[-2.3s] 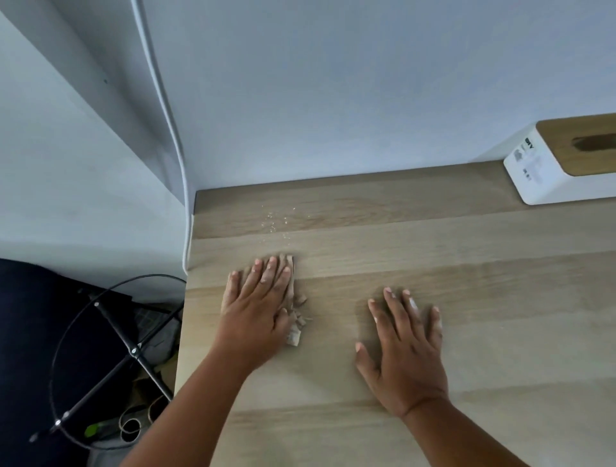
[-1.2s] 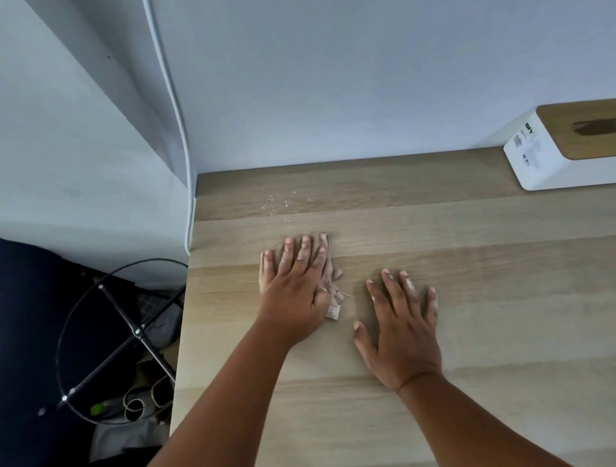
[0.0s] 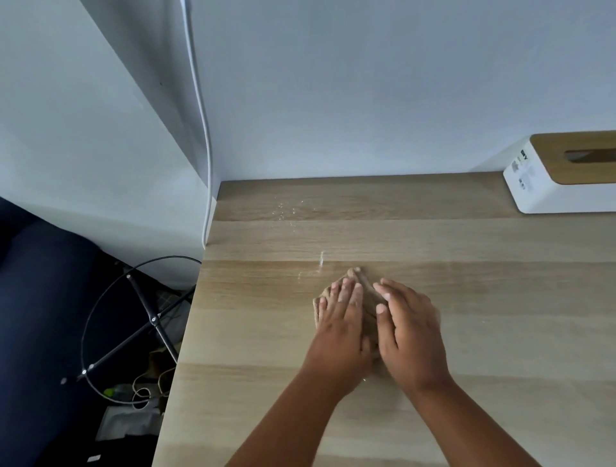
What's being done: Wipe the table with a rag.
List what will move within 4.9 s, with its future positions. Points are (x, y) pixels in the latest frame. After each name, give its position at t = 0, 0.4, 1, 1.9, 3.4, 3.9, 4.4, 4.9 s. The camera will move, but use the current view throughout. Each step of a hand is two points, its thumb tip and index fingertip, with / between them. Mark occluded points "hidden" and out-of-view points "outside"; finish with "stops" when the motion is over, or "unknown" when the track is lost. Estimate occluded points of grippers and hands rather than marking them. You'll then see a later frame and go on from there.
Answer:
beige rag: (354, 310) (355, 311) (343, 246) (315, 262) (305, 224) (317, 245) (242, 234) (263, 202)
left hand: (362, 326)/(356, 282) (250, 304)/(233, 276) (254, 309)/(230, 276) stops
right hand: (385, 306)/(380, 287) (325, 326)/(330, 292) (323, 243)/(334, 221) (289, 271)/(294, 246) (279, 226)/(289, 207) (296, 259)/(304, 237) (227, 250)/(227, 233) (239, 203)/(254, 186)

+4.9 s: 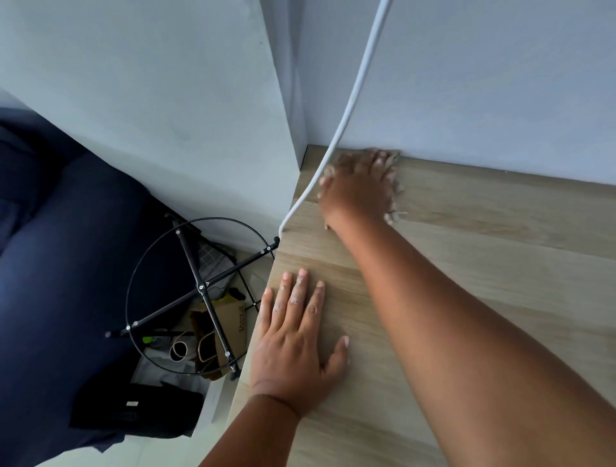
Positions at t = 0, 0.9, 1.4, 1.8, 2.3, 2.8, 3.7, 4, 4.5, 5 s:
beige rag: (360, 183) (367, 185) (503, 240) (380, 190) (566, 267) (428, 272) (537, 227) outside (490, 214) (585, 215)
left hand: (340, 338)/(315, 283) (340, 338)/(317, 283) (341, 338)/(316, 284) (340, 336)/(314, 284) (340, 337)/(314, 284) (339, 337)/(314, 284) (431, 365)/(404, 302) (435, 364)/(405, 301) stops
right hand: (331, 180)/(350, 158) (330, 180)/(366, 158) (474, 235)/(489, 220) (347, 196)/(367, 169) (530, 265)/(554, 248) (399, 296)/(408, 257) (504, 240)/(515, 207) (603, 259)/outside (468, 229)/(470, 199) (544, 217)/(566, 194)

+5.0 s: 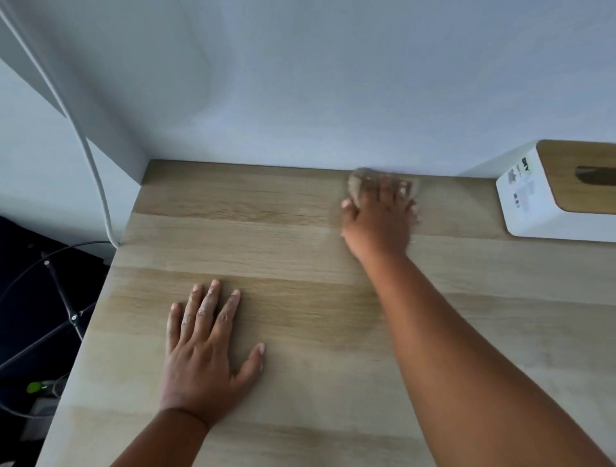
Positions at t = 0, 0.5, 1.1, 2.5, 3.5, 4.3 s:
beige rag: (380, 200) (430, 261) (415, 284) (367, 352) outside outside
left hand: (258, 349)/(234, 296) (258, 347)/(234, 295) (257, 345)/(233, 295) (257, 346)/(231, 296) (259, 342)/(234, 294) outside/(299, 407)
right hand: (349, 205)/(370, 185) (407, 267)/(419, 235) (400, 300)/(402, 268) (348, 378)/(351, 332) outside/(467, 429) outside/(496, 466)

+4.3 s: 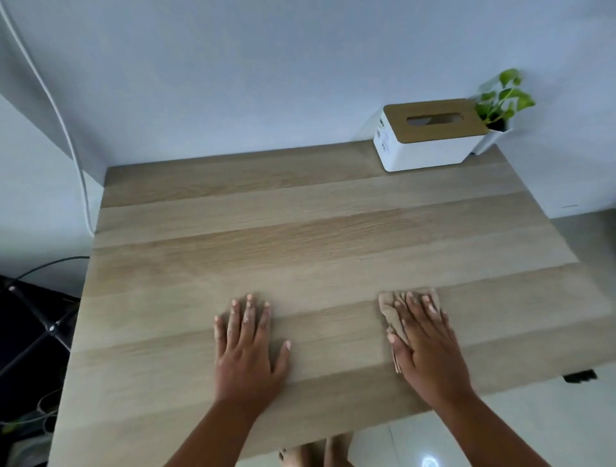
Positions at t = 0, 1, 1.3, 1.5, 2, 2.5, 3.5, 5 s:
beige rag: (411, 325) (502, 282) (504, 330) (587, 306) (517, 300) (442, 226) (441, 186) (511, 213)
left hand: (283, 345)/(264, 309) (381, 345)/(356, 307) (418, 320)/(394, 286) (437, 311)/(412, 278) (433, 312)/(410, 275) stops
right hand: (394, 337)/(398, 308) (483, 285)/(489, 262) (491, 347)/(486, 311) (568, 311)/(567, 287) (509, 312)/(502, 284) (433, 237)/(428, 216) (423, 192)/(428, 178) (492, 217)/(497, 199)

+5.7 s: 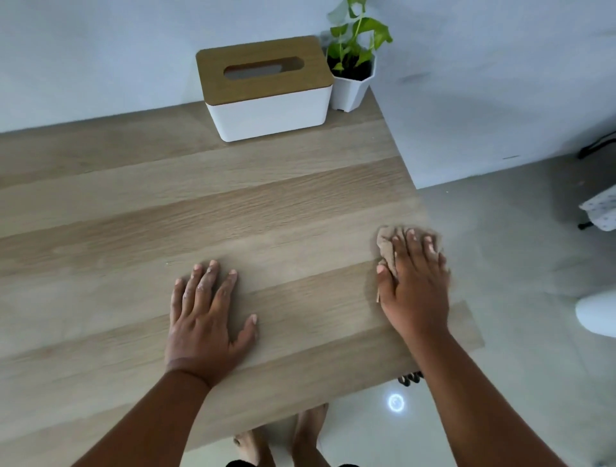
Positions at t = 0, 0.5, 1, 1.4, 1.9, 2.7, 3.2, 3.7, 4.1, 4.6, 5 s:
beige rag: (408, 260) (377, 311) (360, 269) (383, 319) (393, 269) (376, 143) (374, 147) (386, 211) (399, 252) (412, 295) (411, 292)
right hand: (386, 268)/(399, 241) (363, 341)/(365, 305) (334, 295)/(346, 263) (362, 360)/(366, 322) (367, 288)/(373, 256) (356, 149)/(368, 126) (357, 156)/(364, 134) (370, 221)/(375, 195) (382, 267)/(384, 236) (395, 322)/(397, 286) (390, 318)/(396, 284)

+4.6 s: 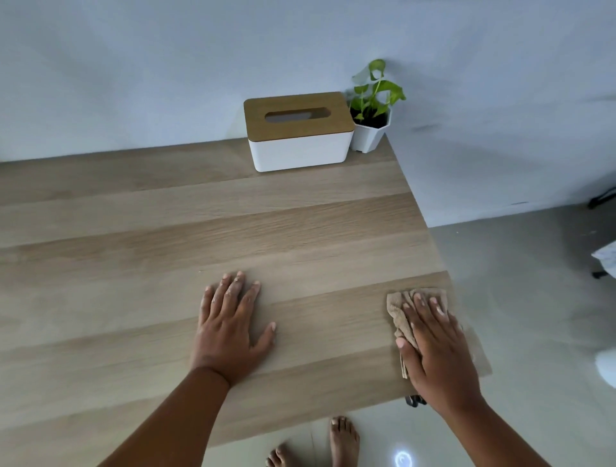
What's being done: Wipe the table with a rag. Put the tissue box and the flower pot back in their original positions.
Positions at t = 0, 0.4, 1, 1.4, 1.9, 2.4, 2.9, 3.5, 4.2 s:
beige rag: (422, 327) (420, 324) (405, 343) (405, 343) (405, 343) hidden hidden hidden hidden
white tissue box with wooden lid: (298, 130) (298, 130) (298, 130) (298, 130) (298, 130) (299, 125) (282, 120) (212, 128) (132, 132)
left hand: (270, 325)/(254, 284) (270, 325)/(254, 285) (248, 286)/(240, 281) (244, 218)/(238, 217) (265, 130)/(235, 121) (276, 139)/(251, 118) (256, 135)/(231, 111) (181, 151)/(148, 124) (98, 158)/(66, 131)
right hand: (404, 341)/(406, 308) (399, 337)/(405, 306) (382, 272)/(389, 272) (352, 187)/(360, 183) (336, 130)/(359, 122) (329, 134)/(355, 121) (313, 130)/(340, 118) (242, 142)/(273, 122) (161, 148)/(198, 131)

